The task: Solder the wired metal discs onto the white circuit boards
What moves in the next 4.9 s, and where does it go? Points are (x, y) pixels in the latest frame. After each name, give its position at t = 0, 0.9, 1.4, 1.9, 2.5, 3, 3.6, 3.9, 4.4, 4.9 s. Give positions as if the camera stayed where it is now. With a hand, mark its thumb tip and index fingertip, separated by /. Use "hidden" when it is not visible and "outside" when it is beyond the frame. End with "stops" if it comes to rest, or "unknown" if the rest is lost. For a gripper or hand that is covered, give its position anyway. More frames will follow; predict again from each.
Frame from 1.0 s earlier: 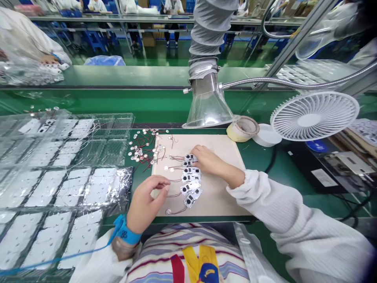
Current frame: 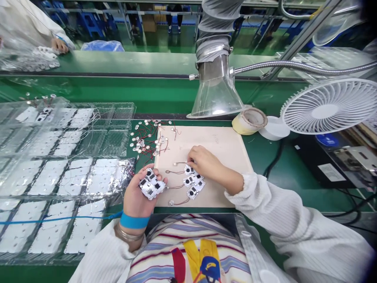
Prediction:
bunch of wired white circuit boards: (151, 184) (149, 194) (145, 199) (144, 199) (20, 180) (20, 161) (20, 140) (20, 140) hidden hidden
stack of wired white circuit boards: (194, 184) (194, 179) (196, 188) (194, 174) (195, 174) (195, 178) (196, 183) (204, 185) (219, 157) (220, 159)
wired metal disc: (175, 164) (175, 164) (175, 164) (175, 164) (175, 164) (175, 164) (175, 164) (175, 155) (177, 174) (201, 185)
left hand: (148, 171)/(152, 166) (152, 178)/(150, 174) (150, 181)/(148, 178) (150, 183)/(146, 178) (40, 159)/(44, 160) unknown
right hand: (189, 162)/(189, 163) (196, 180)/(192, 177) (199, 190)/(194, 183) (195, 176)/(192, 167) (197, 176)/(194, 169) (198, 181)/(191, 176) (199, 186)/(192, 181) (208, 188)/(200, 182) (220, 157)/(216, 153) (211, 189)/(206, 189)

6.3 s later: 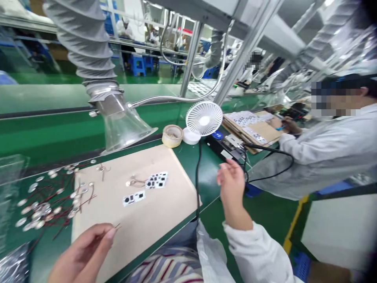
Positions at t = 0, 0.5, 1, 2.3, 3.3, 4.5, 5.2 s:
wired metal disc: (113, 229) (108, 226) (121, 226) (125, 233) (123, 238) (124, 214) (123, 214)
black soldering iron: (254, 146) (254, 146) (209, 189) (162, 211) (157, 219) (174, 203) (165, 214)
left hand: (113, 231)/(111, 230) (109, 227)/(109, 233) (123, 225)/(124, 231) (125, 241)/(130, 226) (123, 241)/(129, 237) (125, 215)/(125, 221) (124, 216)/(124, 221)

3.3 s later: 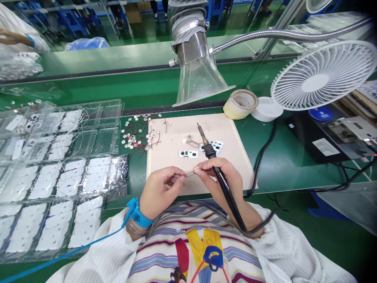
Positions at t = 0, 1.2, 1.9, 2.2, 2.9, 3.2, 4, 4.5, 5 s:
wired metal disc: (185, 175) (179, 161) (179, 161) (179, 161) (179, 161) (178, 161) (180, 163) stops
black soldering iron: (219, 174) (228, 166) (216, 171) (215, 171) (222, 174) (224, 173) (220, 171) (215, 169) (215, 169)
left hand: (184, 177)/(187, 177) (180, 162)/(180, 166) (179, 162)/(180, 166) (179, 162)/(180, 167) (180, 162)/(181, 166) (180, 160)/(181, 160) (181, 164)/(183, 165) stops
right hand: (198, 171)/(202, 169) (216, 165)/(215, 161) (205, 167)/(206, 167) (205, 167)/(206, 167) (211, 170)/(211, 169) (213, 170)/(214, 169) (209, 168)/(210, 167) (205, 166)/(207, 167) (206, 168)/(207, 168)

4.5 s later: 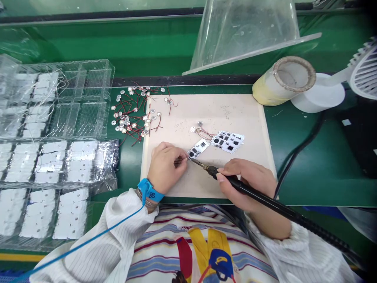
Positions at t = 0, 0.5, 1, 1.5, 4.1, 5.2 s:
white circuit board: (199, 148) (199, 148) (199, 148) (199, 148) (199, 148) (221, 147)
stack of wired white circuit boards: (228, 141) (228, 141) (228, 141) (228, 141) (228, 141) (224, 148)
wired metal disc: (183, 159) (182, 159) (182, 159) (182, 160) (175, 171) hidden
left hand: (184, 159)/(186, 162) (184, 159)/(186, 162) (184, 159)/(185, 162) (183, 159)/(186, 162) (165, 187)/(168, 183) (150, 195)/(157, 193)
right hand: (220, 173)/(223, 176) (221, 174)/(224, 177) (219, 172)/(223, 177) (218, 173)/(222, 178) (309, 168)/(302, 163) (219, 151)/(218, 144)

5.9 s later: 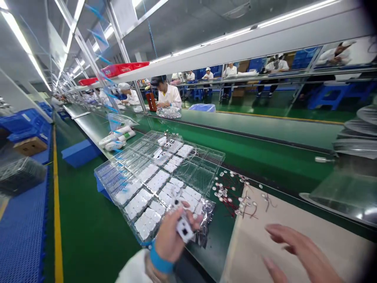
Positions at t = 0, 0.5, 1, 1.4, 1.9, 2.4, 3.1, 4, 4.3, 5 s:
white circuit board: (183, 224) (149, 143) hidden hidden hidden hidden hidden hidden hidden hidden
stack of wired white circuit boards: (181, 220) (149, 142) (152, 149) hidden hidden hidden hidden hidden hidden hidden
white circuit board: hidden hidden hidden hidden hidden (223, 215) (322, 262) (322, 244) stops
white circuit board: hidden hidden hidden hidden hidden (221, 215) (287, 261) (313, 251) (310, 251) (316, 257)
white circuit board: hidden hidden hidden hidden hidden (220, 216) (285, 263) (280, 241) (280, 240) (316, 278)
white circuit board: hidden hidden hidden hidden hidden (219, 218) (284, 266) (284, 256) (282, 255) outside
left hand: (183, 202)/(187, 203) (154, 141)/(150, 140) unknown

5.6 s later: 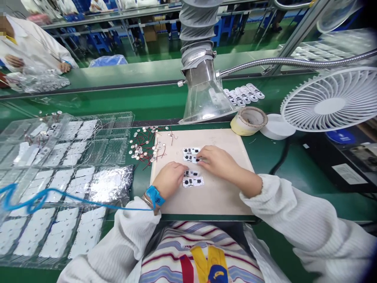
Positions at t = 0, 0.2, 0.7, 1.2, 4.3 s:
white circuit board: (191, 173) (192, 173) (191, 173) (190, 164) (194, 166)
white circuit board: (193, 182) (193, 182) (194, 183) (191, 183) (196, 173)
left hand: (183, 172)/(190, 171) (186, 171)/(189, 170) (187, 188)/(188, 180) (185, 188)/(186, 181) (72, 198)/(88, 180)
right hand: (199, 161)/(197, 159) (196, 162)/(193, 160) (193, 175)/(192, 170) (193, 170)/(193, 164) unknown

